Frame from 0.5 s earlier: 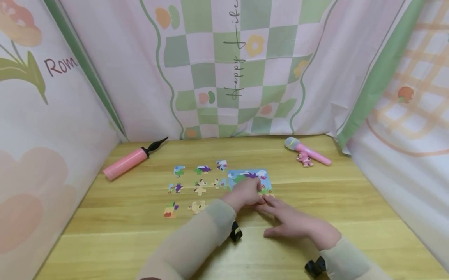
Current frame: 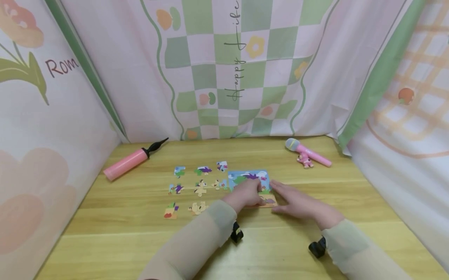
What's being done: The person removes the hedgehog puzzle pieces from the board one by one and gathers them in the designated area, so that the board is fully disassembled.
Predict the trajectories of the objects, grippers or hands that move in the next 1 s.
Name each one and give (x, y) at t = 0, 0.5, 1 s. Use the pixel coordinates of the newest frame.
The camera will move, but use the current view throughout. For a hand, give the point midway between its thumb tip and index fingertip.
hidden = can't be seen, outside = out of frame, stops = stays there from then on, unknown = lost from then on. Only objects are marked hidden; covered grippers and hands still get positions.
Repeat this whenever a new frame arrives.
orange corner puzzle piece: (267, 200) (264, 196) (239, 180)
left hand: (272, 198) (271, 194) (253, 180)

